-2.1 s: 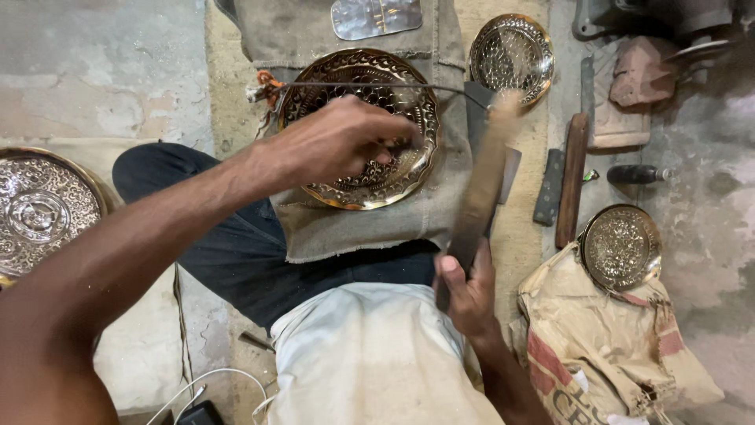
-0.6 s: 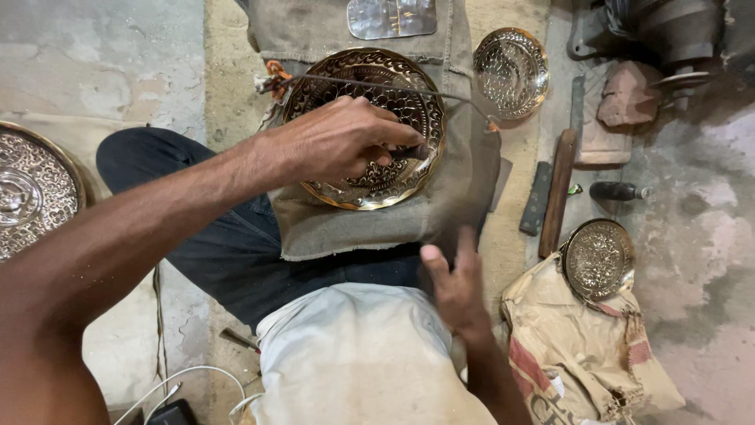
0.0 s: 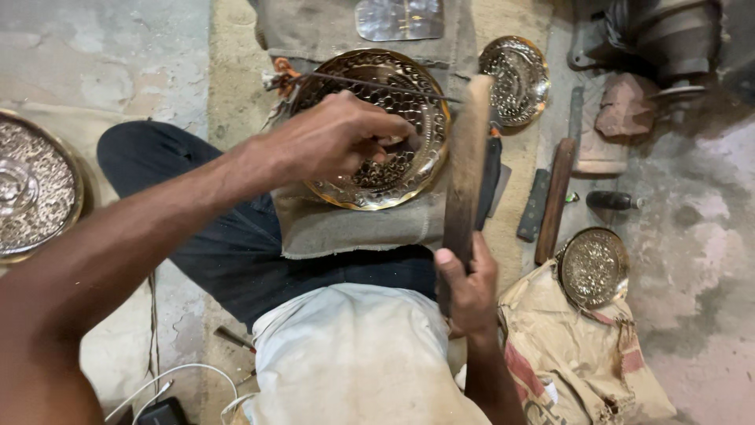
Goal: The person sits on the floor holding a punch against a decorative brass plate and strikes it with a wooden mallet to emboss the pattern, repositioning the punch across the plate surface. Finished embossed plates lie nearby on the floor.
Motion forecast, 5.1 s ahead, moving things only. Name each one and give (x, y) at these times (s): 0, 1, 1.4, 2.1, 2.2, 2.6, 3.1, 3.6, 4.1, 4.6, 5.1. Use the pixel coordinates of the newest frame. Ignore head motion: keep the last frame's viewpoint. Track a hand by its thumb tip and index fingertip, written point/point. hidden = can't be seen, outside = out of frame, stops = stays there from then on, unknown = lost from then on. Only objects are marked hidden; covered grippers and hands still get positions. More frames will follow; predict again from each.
wooden mallet stick: (465, 189) (448, 182) (439, 187) (471, 213) (471, 195) (490, 200) (440, 207) (523, 228) (439, 200) (488, 219) (469, 189)
small metal punch: (403, 144) (406, 146) (403, 144) (406, 148) (404, 149) (412, 155) (406, 166) (406, 161) (408, 160) (410, 156) (397, 139)
left hand: (385, 149)/(422, 136) (399, 158)/(426, 130) (397, 156)/(425, 134) (391, 158)/(422, 136) (390, 152)/(426, 134) (395, 159)/(435, 141) (388, 171)/(424, 159) (386, 160)/(426, 150) (387, 160)/(431, 145) (381, 154)/(432, 142) (385, 147)/(419, 134)
right hand: (442, 252)/(446, 246) (433, 249)/(439, 231) (433, 253)/(438, 233) (437, 251)/(441, 240) (428, 253)/(432, 242) (446, 252)/(446, 245) (421, 257)/(423, 250) (451, 263)/(444, 248) (435, 262)/(434, 254) (439, 261)/(439, 248) (445, 266)/(457, 248)

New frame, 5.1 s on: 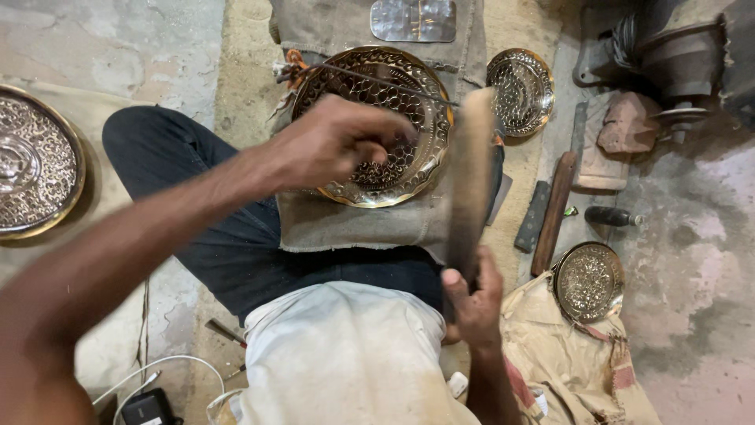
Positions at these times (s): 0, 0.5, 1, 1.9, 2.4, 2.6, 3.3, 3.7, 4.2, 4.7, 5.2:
wooden mallet stick: (470, 195) (439, 115) (439, 92) (422, 106) (435, 91) (414, 120) (464, 90) (413, 112) (422, 123) (471, 211) (455, 213)
small metal punch: (401, 139) (374, 135) (375, 133) (376, 133) (380, 135) (377, 135) (382, 137) (375, 135) (379, 139) (402, 168) (402, 168)
left hand: (389, 147)/(424, 136) (374, 151)/(384, 111) (348, 155)/(382, 109) (351, 153)/(382, 113) (359, 147)/(387, 114) (356, 148)/(389, 112) (371, 149)/(390, 119) (356, 150)/(390, 122) (386, 138)/(393, 125) (381, 162)/(422, 161) (395, 175)/(435, 164)
right hand: (442, 270)/(455, 253) (465, 197)/(500, 144) (479, 174)/(504, 121) (471, 185)/(489, 137) (473, 182)/(497, 133) (463, 188)/(481, 139) (469, 182)/(489, 129) (460, 188)/(479, 141) (469, 196)/(486, 152) (432, 256)/(436, 241) (420, 261)/(426, 241)

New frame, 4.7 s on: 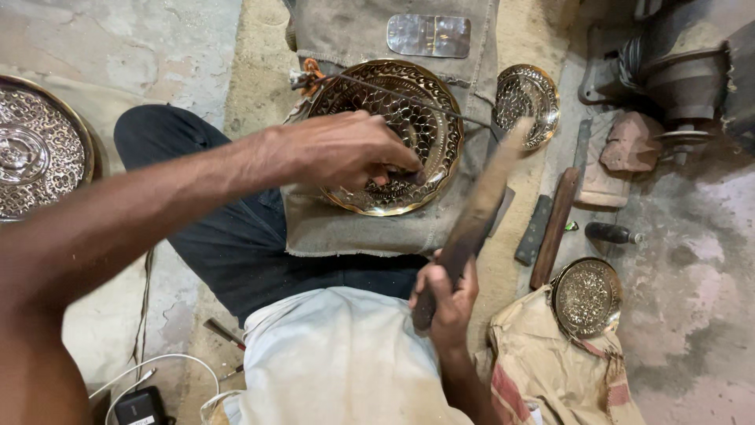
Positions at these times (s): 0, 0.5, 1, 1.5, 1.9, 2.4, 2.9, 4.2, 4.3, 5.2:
wooden mallet stick: (474, 222) (458, 224) (456, 233) (446, 223) (442, 223) (476, 257) (435, 222) (457, 213) (509, 232) (442, 201)
left hand: (388, 170)/(428, 171) (402, 184)/(442, 175) (395, 182)/(438, 174) (398, 184)/(443, 177) (395, 183)/(436, 176) (397, 180)/(436, 180) (390, 174)/(425, 176) (387, 165)/(435, 158) (387, 166)/(435, 158) (377, 164)/(428, 158)
right hand: (434, 265)/(438, 250) (422, 270)/(428, 250) (407, 266)/(413, 245) (406, 267)/(406, 250) (407, 272)/(407, 256) (435, 276)/(438, 253) (408, 278)/(411, 251) (431, 270)/(435, 265) (468, 282)/(466, 261) (427, 274)/(433, 256)

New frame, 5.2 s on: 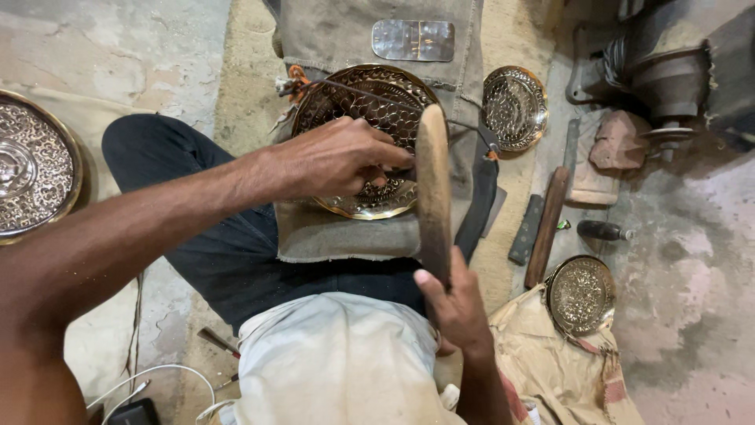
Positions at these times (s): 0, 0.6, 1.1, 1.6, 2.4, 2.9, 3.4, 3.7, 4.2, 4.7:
wooden mallet stick: (434, 203) (505, 61) (488, 77) (431, 107) (399, 131) (403, 116) (440, 90) (394, 128) (411, 117) (411, 101)
small metal punch: (403, 174) (293, 131) (329, 139) (369, 146) (362, 152) (376, 145) (384, 146) (376, 149) (382, 138) (366, 144)
left hand: (368, 168)/(418, 161) (315, 157)/(305, 117) (347, 162)/(341, 130) (362, 165)/(376, 133) (355, 161)/(380, 136) (358, 161)/(379, 137) (362, 164)/(384, 138) (352, 163)/(385, 133) (352, 158)/(384, 126) (355, 160)/(369, 131)
right hand: (421, 276)/(427, 258) (445, 146)/(473, 125) (434, 168)/(464, 146) (439, 192)/(463, 142) (470, 180)/(453, 125) (467, 177)/(463, 124) (457, 165)/(472, 114) (465, 192)/(456, 135) (472, 192)/(466, 154) (447, 192)/(473, 127)

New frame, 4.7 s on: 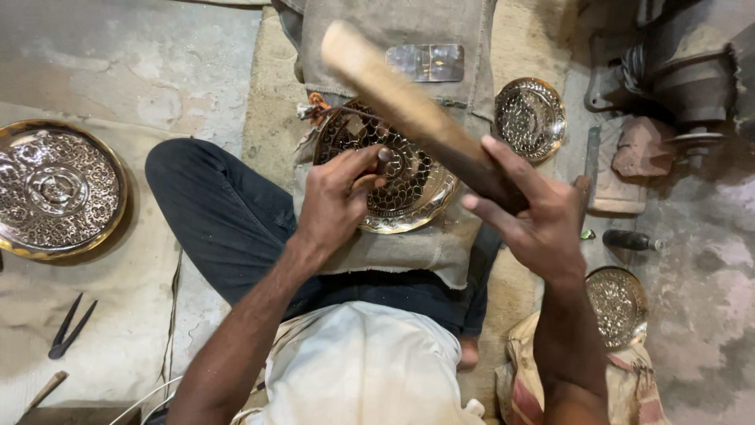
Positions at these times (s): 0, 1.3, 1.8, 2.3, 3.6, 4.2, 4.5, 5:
wooden mallet stick: (425, 118) (424, 97) (409, 112) (409, 141) (435, 130) (357, 110) (362, 144) (390, 168)
small metal punch: (382, 159) (378, 161) (380, 162) (377, 168) (342, 167) (359, 181) (358, 184) (361, 192)
left hand: (372, 175)/(386, 147) (371, 180)/(378, 156) (369, 184)/(381, 158) (373, 183)/(384, 155) (365, 182)/(360, 163) (365, 199)/(363, 174) (365, 198)/(364, 177) (370, 194)/(364, 175)
right hand: (462, 205)/(486, 141) (468, 182)/(484, 116) (463, 199)/(469, 142) (466, 212)/(465, 161) (482, 211)/(497, 153) (453, 186)/(449, 119) (446, 195)/(426, 146) (453, 208)/(438, 161)

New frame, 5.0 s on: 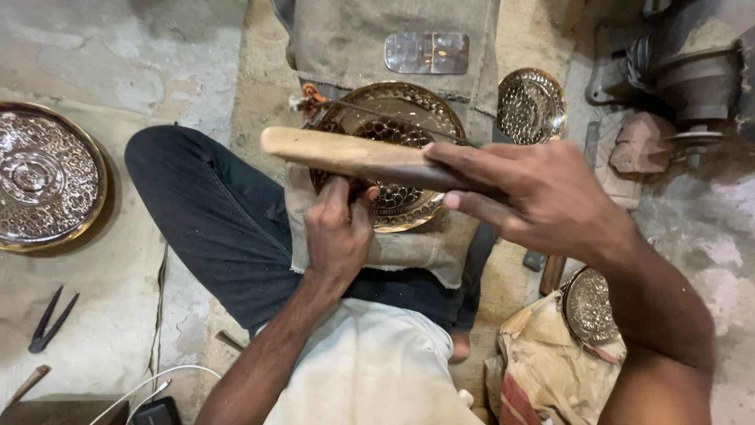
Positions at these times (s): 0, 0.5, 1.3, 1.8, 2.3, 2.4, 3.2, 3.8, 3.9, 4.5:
wooden mallet stick: (387, 163) (388, 160) (368, 122) (382, 150) (495, 190) (481, 208) (479, 215) (496, 187) (444, 173) (438, 183)
small metal punch: (356, 187) (359, 184) (361, 175) (356, 179) (416, 199) (416, 200) (405, 178) (405, 176) (403, 177) (394, 178)
left hand: (365, 189)/(360, 168) (364, 192)/(364, 173) (361, 197)/(364, 172) (360, 190)/(366, 173) (383, 201)/(429, 187) (379, 197)/(423, 193) (392, 197)/(414, 167) (388, 193)/(407, 168) (384, 192)/(405, 170) (377, 189)/(408, 163)
right hand: (452, 207)/(437, 157) (448, 208)/(435, 156) (449, 188)/(442, 125) (457, 200)/(447, 150) (474, 261)/(470, 252) (461, 270)/(460, 261) (457, 277)/(458, 267) (483, 251)/(488, 210) (465, 251)/(475, 243) (454, 256)/(467, 239)

